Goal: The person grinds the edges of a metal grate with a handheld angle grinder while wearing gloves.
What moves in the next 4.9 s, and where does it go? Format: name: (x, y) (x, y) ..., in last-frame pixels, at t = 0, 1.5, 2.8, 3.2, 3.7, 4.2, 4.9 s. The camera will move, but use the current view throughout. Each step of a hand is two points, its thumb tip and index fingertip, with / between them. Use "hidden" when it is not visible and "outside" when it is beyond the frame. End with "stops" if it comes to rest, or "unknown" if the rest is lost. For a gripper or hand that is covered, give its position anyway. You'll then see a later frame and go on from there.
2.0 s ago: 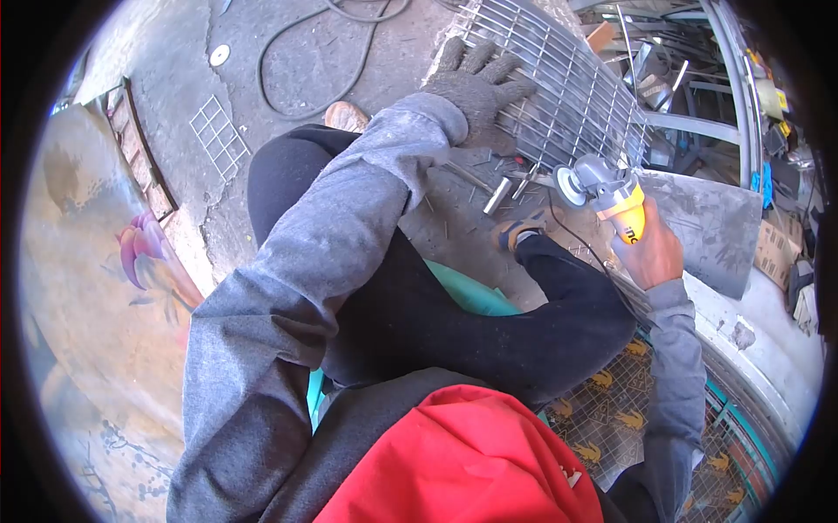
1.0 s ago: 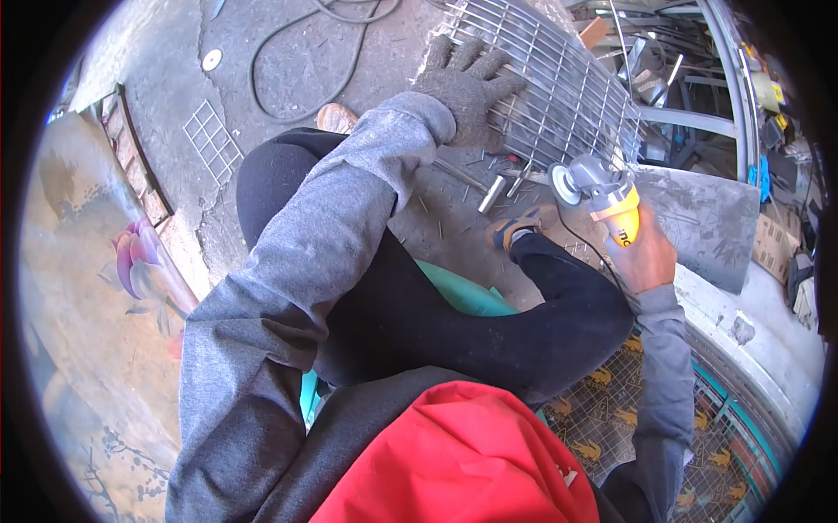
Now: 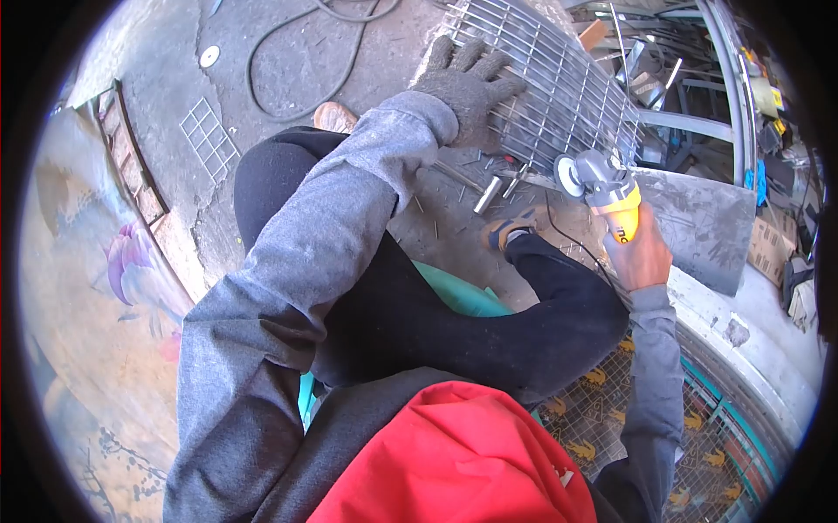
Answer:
yellow and grey angle grinder: (611, 196) (612, 193) (609, 179) (624, 189) (610, 179) (615, 184) (612, 200)
right hand: (615, 231)/(636, 199) (615, 228)/(637, 192) (614, 216)/(632, 180) (628, 223)/(644, 187) (618, 211)/(632, 174) (621, 217)/(635, 180) (611, 232)/(632, 197)

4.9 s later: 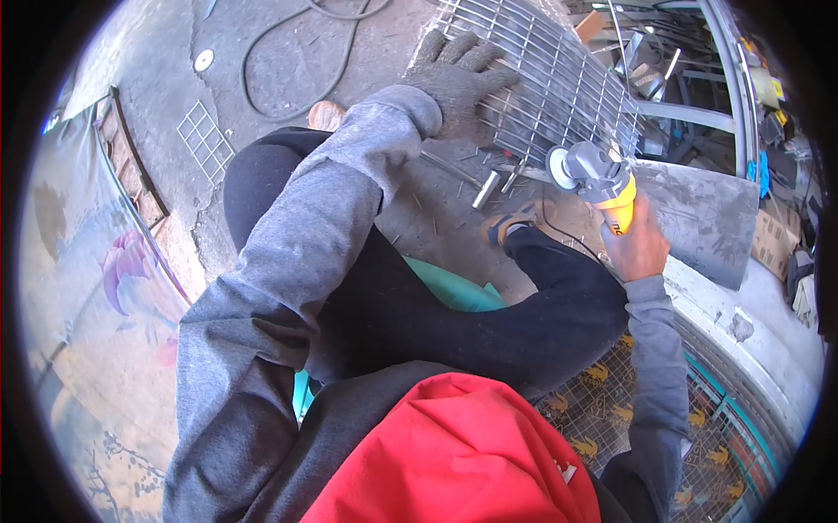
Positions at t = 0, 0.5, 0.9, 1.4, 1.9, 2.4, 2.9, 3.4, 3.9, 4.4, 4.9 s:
yellow and grey angle grinder: (610, 194) (600, 199) (585, 187) (589, 168) (581, 182) (580, 179) (592, 186) (580, 171) (621, 203) (619, 229) (615, 219)
large metal wire grate: (545, 81) (540, 81) (542, 81) (540, 78) (538, 74) (540, 76) (541, 74) (539, 77) (536, 81) (537, 101) (542, 125)
left hand: (474, 133)/(517, 80) (457, 125)/(508, 66) (456, 135)/(506, 68) unknown
right hand: (609, 226)/(631, 190) (597, 231)/(621, 199) (587, 216)/(610, 179) (596, 207)/(612, 165) (583, 212)/(603, 172) (583, 213)/(604, 174) (596, 221)/(615, 179) (583, 208)/(604, 166) (621, 239)/(640, 207) (615, 258)/(640, 226) (611, 248)/(637, 221)

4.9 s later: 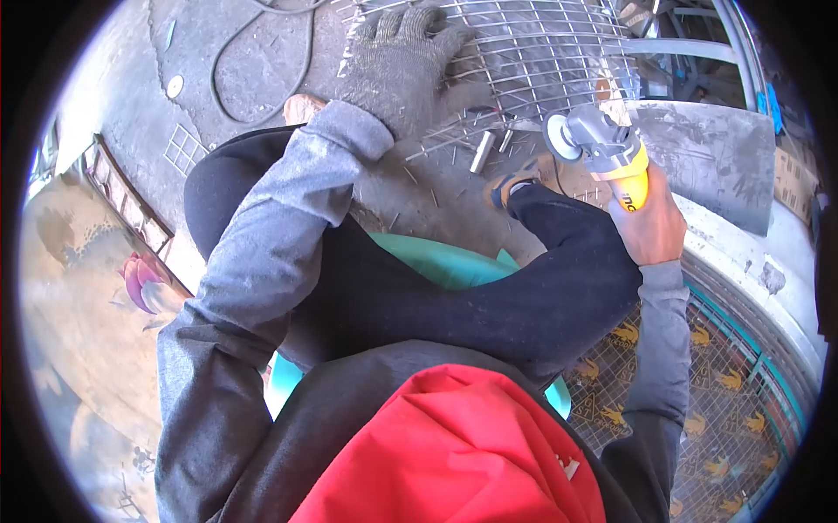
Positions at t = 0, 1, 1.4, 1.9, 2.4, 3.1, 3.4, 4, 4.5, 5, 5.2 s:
yellow and grey angle grinder: (617, 161) (602, 123) (604, 118) (611, 109) (601, 121) (596, 80) (595, 77) (604, 88) (596, 82) (599, 81) (612, 83)
large metal wire grate: (498, 63) (496, 53) (491, 50) (494, 47) stops
left hand: (487, 100)/(465, 22) (456, 63)/(441, 7) (454, 64)/(442, 11) (456, 64)/(443, 9) stops
right hand: (617, 194)/(641, 159) (616, 156)/(625, 108) (617, 154)/(628, 108) (620, 151)/(635, 111) (613, 159)/(627, 112) (624, 117)/(616, 66) (626, 117)/(612, 65) (629, 121)/(622, 71) (624, 118)/(613, 68) (627, 114)/(619, 66) (636, 115)/(630, 71)

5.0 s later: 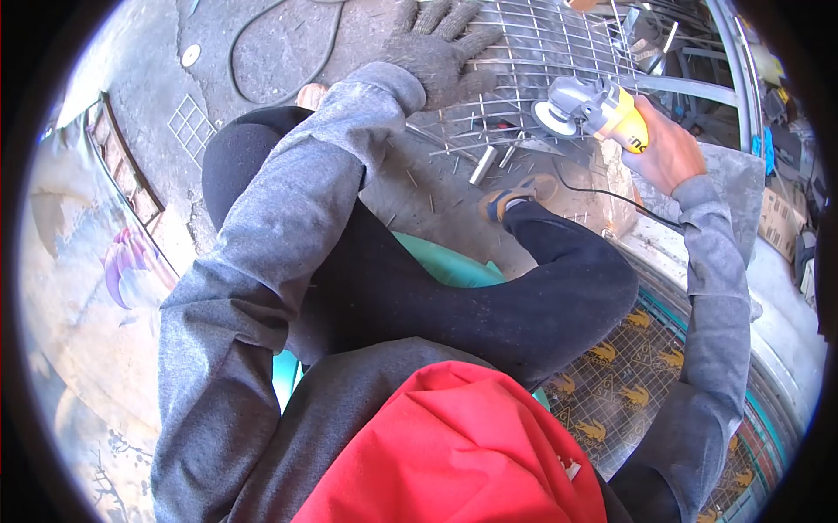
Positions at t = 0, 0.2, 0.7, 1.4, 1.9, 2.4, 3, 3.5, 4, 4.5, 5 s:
yellow and grey angle grinder: (611, 114) (623, 117) (613, 127) (612, 129) (631, 136) (616, 145) (630, 131) (616, 124) (597, 117) (600, 115) (619, 113)
large metal wire grate: (526, 68) (526, 66) (529, 65) (528, 66) (527, 65) (529, 68) (530, 64) (552, 67) (546, 62) stops
left hand: (492, 79)/(492, 26) (490, 78)/(489, 25) (495, 77)/(495, 24) (496, 77)/(494, 23) (486, 79)/(496, 33) (491, 78)/(501, 32) (494, 76)/(494, 24) (499, 31)/outside (492, 21)/outside stops
right hand: (632, 146)/(631, 103) (640, 148)/(640, 108) (634, 159)/(633, 116) (630, 162)/(631, 116) (650, 172)/(650, 129) (632, 177)/(631, 133) (650, 164)/(645, 121) (631, 167)/(623, 121) (607, 158)/(604, 114) (616, 157)/(611, 111) (627, 155)/(627, 114)

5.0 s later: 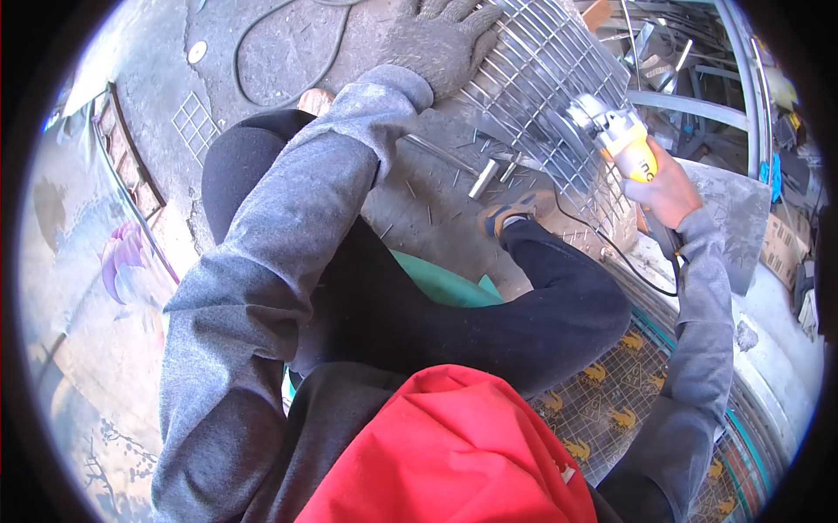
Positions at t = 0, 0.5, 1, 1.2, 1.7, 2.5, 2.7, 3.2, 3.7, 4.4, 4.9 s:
yellow and grey angle grinder: (623, 139) (607, 118) (617, 131) (607, 127) (612, 141) (603, 155) (603, 149) (617, 118) (613, 135) (614, 119) (619, 125)
right hand: (627, 184)/(632, 140) (611, 160)/(611, 127) (618, 169)/(629, 126) (602, 166)/(620, 129) (613, 180)/(633, 143) (600, 189)/(628, 154) (600, 183)/(629, 147) (612, 160)/(623, 125) (613, 171)/(635, 137) (611, 158)/(631, 122) (620, 168)/(620, 138)

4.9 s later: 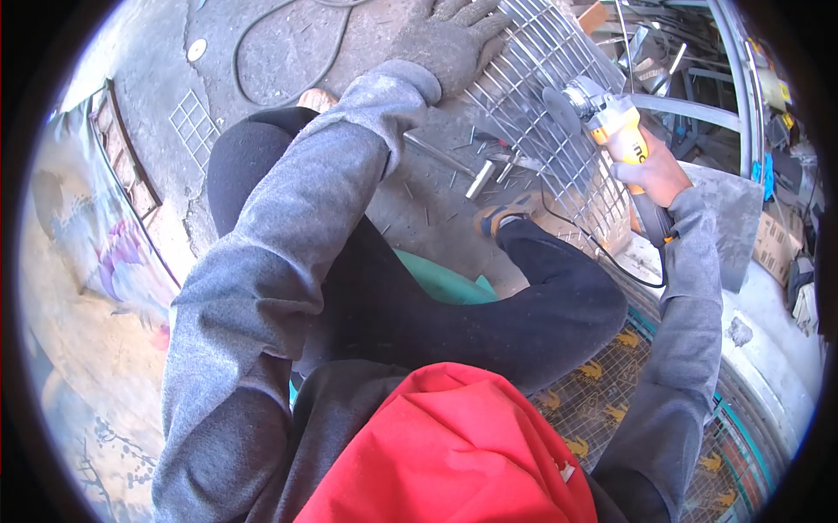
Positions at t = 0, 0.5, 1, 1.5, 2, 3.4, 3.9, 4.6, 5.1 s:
yellow and grey angle grinder: (615, 126) (617, 149) (623, 156) (615, 131) (611, 132) (616, 139) (603, 155) (621, 159) (617, 158)
large metal wire grate: (550, 86) (549, 105) stops
right hand: (616, 167)/(616, 138) (615, 192)/(619, 162) (618, 190)/(628, 162) (612, 169)/(610, 142) (603, 169)/(622, 136) (612, 181)/(615, 148) (596, 192)/(614, 158) (611, 190)/(629, 164) (610, 190)/(636, 168)

